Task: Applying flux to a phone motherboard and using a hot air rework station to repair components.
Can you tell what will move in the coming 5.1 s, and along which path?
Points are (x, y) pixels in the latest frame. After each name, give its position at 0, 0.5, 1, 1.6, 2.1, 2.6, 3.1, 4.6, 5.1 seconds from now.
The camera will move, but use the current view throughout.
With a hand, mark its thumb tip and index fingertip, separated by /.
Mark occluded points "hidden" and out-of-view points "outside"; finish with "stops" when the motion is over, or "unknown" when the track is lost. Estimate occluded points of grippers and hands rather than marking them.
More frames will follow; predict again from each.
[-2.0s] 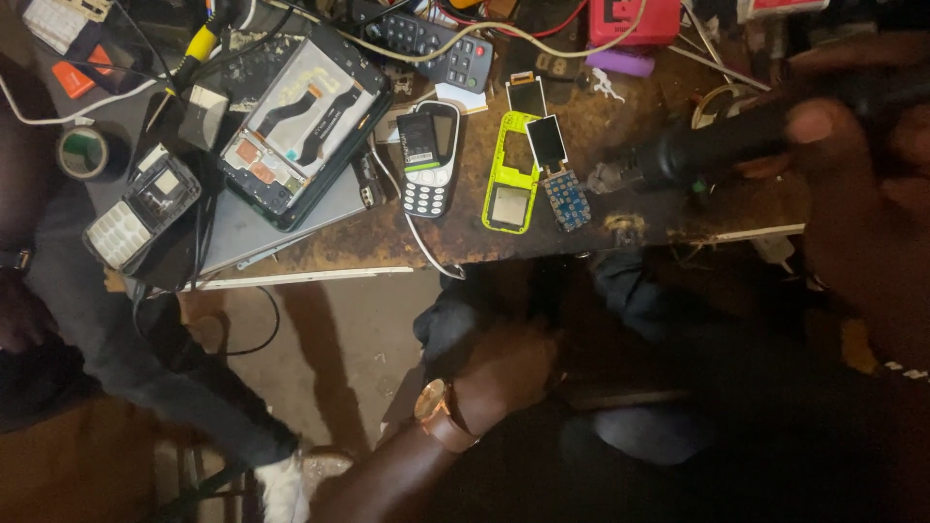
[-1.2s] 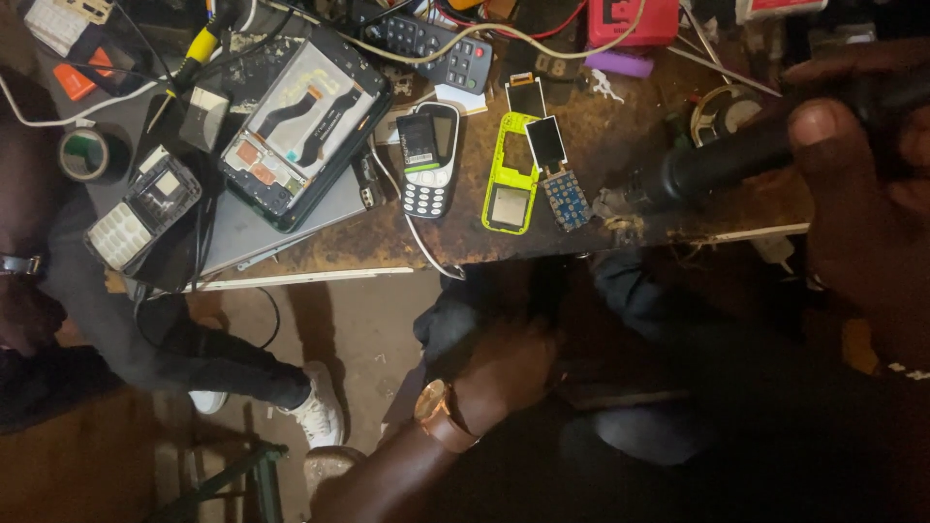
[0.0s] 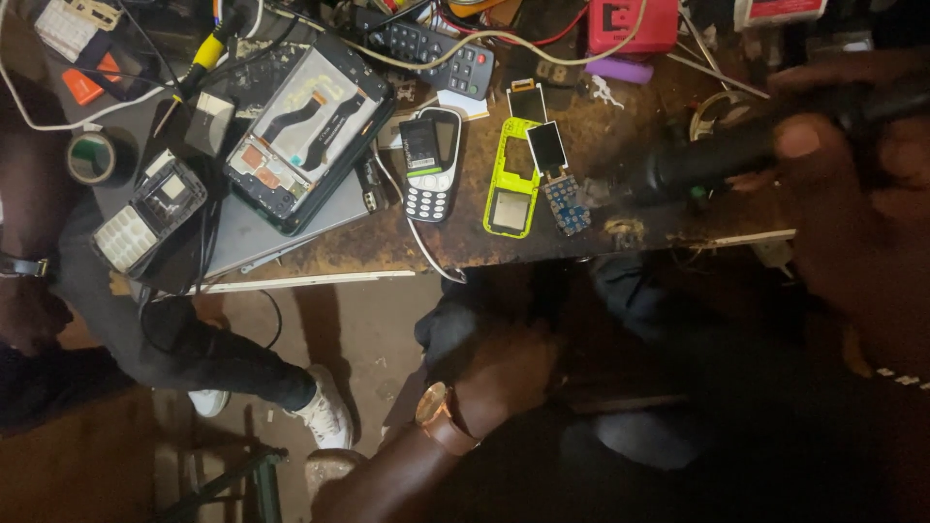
black hot air gun: (727, 155) (725, 154) (723, 153) (710, 150) (698, 152) (713, 146) (723, 141) (722, 163) (736, 161)
right hand: (791, 115)/(788, 74) (788, 105)/(791, 71) (779, 116)/(785, 74) (782, 117)/(767, 114) (773, 124)/(749, 140) (784, 115)/(783, 67) (779, 112)/(791, 60) (795, 112)/(791, 79) (813, 101)/(800, 79)

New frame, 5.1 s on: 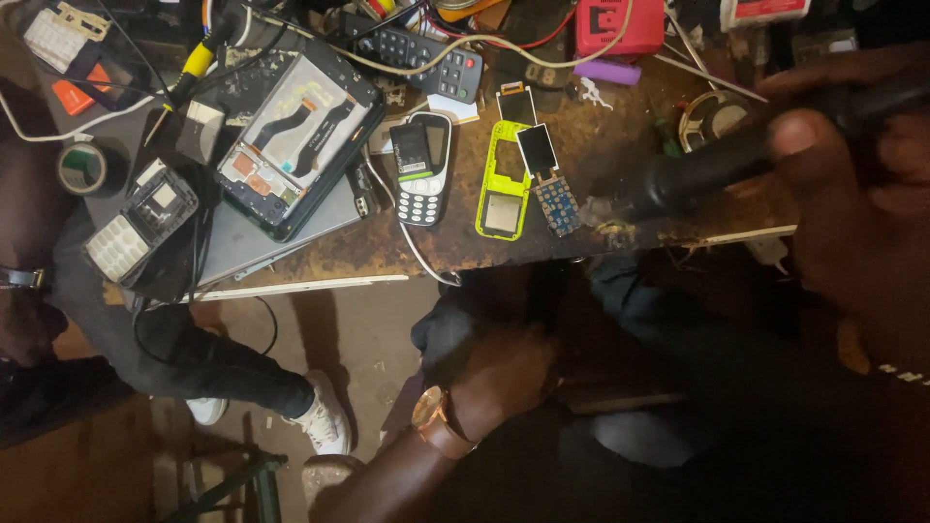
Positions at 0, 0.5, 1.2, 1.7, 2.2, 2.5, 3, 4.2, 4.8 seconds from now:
right hand: (793, 103)/(781, 81) (786, 108)/(788, 72) (780, 107)/(782, 75) (780, 103)/(779, 81) (775, 114)/(779, 83) (778, 117)/(776, 85) (770, 118)/(777, 83) (786, 111)/(778, 84) (790, 111)/(779, 87)

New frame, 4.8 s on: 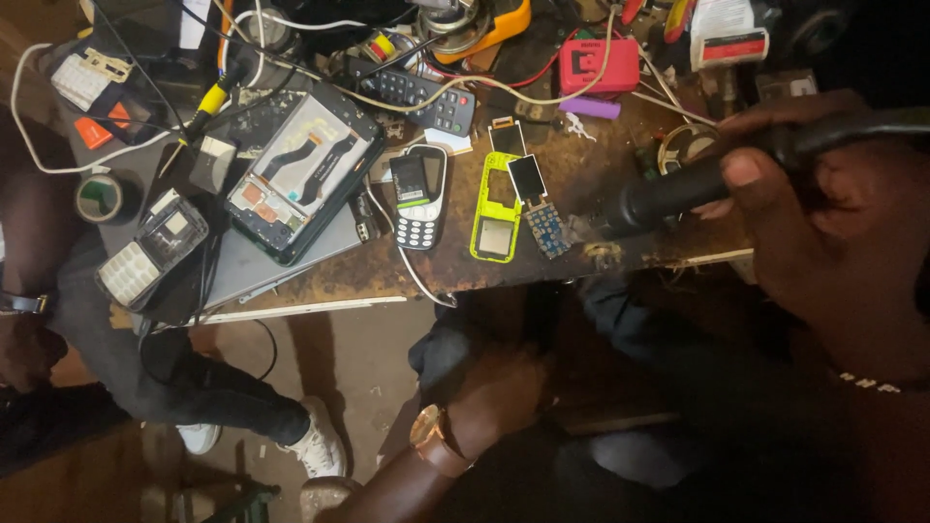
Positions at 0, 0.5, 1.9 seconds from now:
right hand: (738, 149)/(730, 128) (737, 147)/(739, 115) (716, 158)/(709, 135)

